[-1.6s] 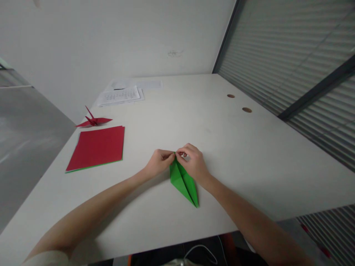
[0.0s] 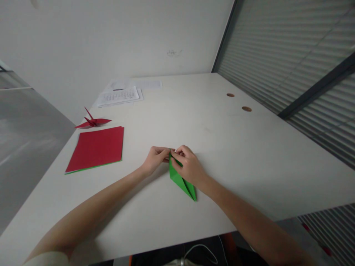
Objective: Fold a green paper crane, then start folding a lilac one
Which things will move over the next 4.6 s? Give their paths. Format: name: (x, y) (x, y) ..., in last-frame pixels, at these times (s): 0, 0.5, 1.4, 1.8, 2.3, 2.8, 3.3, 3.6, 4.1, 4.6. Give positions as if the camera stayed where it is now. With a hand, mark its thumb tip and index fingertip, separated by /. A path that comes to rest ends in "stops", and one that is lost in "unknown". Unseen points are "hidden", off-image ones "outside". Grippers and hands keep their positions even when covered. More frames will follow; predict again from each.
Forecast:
green folded origami paper: (181, 178) (178, 177) (172, 174) (175, 175) (175, 177) (175, 177) (175, 178) stops
right hand: (172, 158)/(168, 155) (172, 158)/(166, 154) (174, 153)/(170, 152) (172, 155)/(172, 154) (171, 157)/(175, 156) stops

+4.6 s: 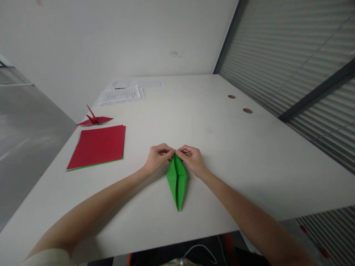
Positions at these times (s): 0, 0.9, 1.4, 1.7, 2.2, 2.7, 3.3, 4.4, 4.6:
left hand: (176, 151)/(175, 155) (177, 152)/(175, 154) (178, 152)/(175, 154) (177, 153)/(174, 156) (178, 154)/(174, 156) (183, 156)/(184, 159) (180, 153)/(178, 163) (180, 154)/(177, 165) (182, 157)/(182, 164)

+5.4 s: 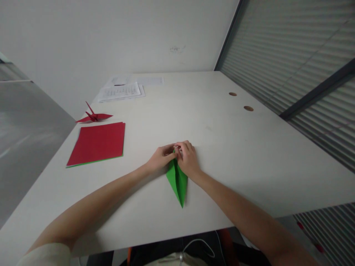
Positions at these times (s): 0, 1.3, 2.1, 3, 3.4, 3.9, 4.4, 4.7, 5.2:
green folded origami paper: (177, 177) (175, 169) stops
left hand: (179, 153)/(180, 147) (174, 173)/(178, 157) (177, 179)/(177, 154) (182, 187)/(176, 154) (183, 188)/(177, 153) (177, 170)/(178, 150) (179, 173)/(179, 148) (179, 173)/(181, 150) (181, 180)/(183, 151)
right hand: (177, 148)/(174, 147) (179, 174)/(175, 158) (181, 171)/(174, 157) (180, 172)/(173, 156) (180, 172)/(175, 155) (179, 172)/(174, 156) (180, 174)/(175, 158) (186, 179)/(179, 162) (187, 181)/(180, 164)

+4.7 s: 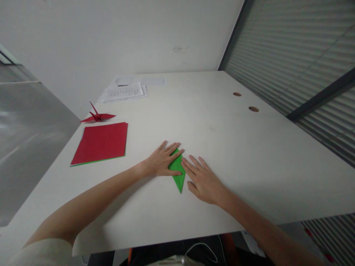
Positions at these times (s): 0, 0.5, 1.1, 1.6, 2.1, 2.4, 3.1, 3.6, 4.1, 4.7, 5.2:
green folded origami paper: (177, 168) (178, 169) (179, 169) (179, 168) (175, 166) (173, 161) (174, 163) (175, 163) stops
left hand: (181, 175)/(184, 151) (183, 182)/(186, 153) (187, 188)/(187, 155) (188, 188)/(186, 155) (188, 189)/(191, 160) (194, 206)/(194, 168) (176, 189)/(189, 180) (176, 215)/(189, 187) (179, 195)/(174, 168) (177, 197)/(176, 173) (181, 206)/(184, 187)
right hand: (188, 181)/(181, 164) (190, 183)/(182, 166) (189, 158)/(188, 162) (163, 124)/(174, 133) (157, 139)/(170, 145) (154, 136)/(162, 143) (156, 139)/(163, 145) (156, 140)/(162, 145) (156, 140)/(162, 146) (168, 144)/(177, 155) (168, 149)/(171, 156)

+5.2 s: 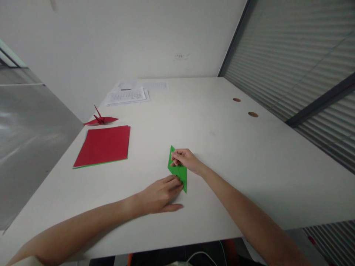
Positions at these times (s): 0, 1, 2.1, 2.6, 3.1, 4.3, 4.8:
green folded origami paper: (177, 169) (176, 164) (179, 167) (179, 167) (178, 165) (174, 161) (173, 170)
left hand: (183, 209)/(186, 190) (181, 212)/(190, 186) (174, 184)/(180, 169) (175, 184)/(178, 168) (173, 181)/(177, 167) (172, 177)/(174, 167) (167, 172)/(173, 163)
right hand: (171, 153)/(173, 160) (188, 140)/(185, 148) (184, 157)/(184, 154) (184, 161)/(183, 163) (184, 160)/(183, 157) (191, 156)/(179, 152) (181, 160)/(178, 160)

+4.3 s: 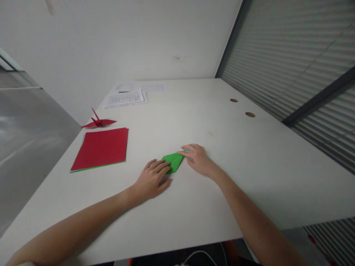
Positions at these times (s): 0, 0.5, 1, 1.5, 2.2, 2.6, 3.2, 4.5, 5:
green folded origami paper: (172, 163) (171, 172) (169, 167) (169, 164) stops
left hand: (170, 180)/(172, 169) (166, 175)/(172, 165) (164, 163)/(165, 151) (167, 173)/(170, 168) (165, 169)/(165, 170) (166, 171)/(165, 170) (163, 165)/(162, 167) stops
right hand: (189, 158)/(178, 154) (179, 162)/(176, 162) (179, 160)/(176, 156) (172, 172)/(169, 168) (170, 174)/(170, 170) (170, 168)/(170, 169) (169, 162)/(172, 166) stops

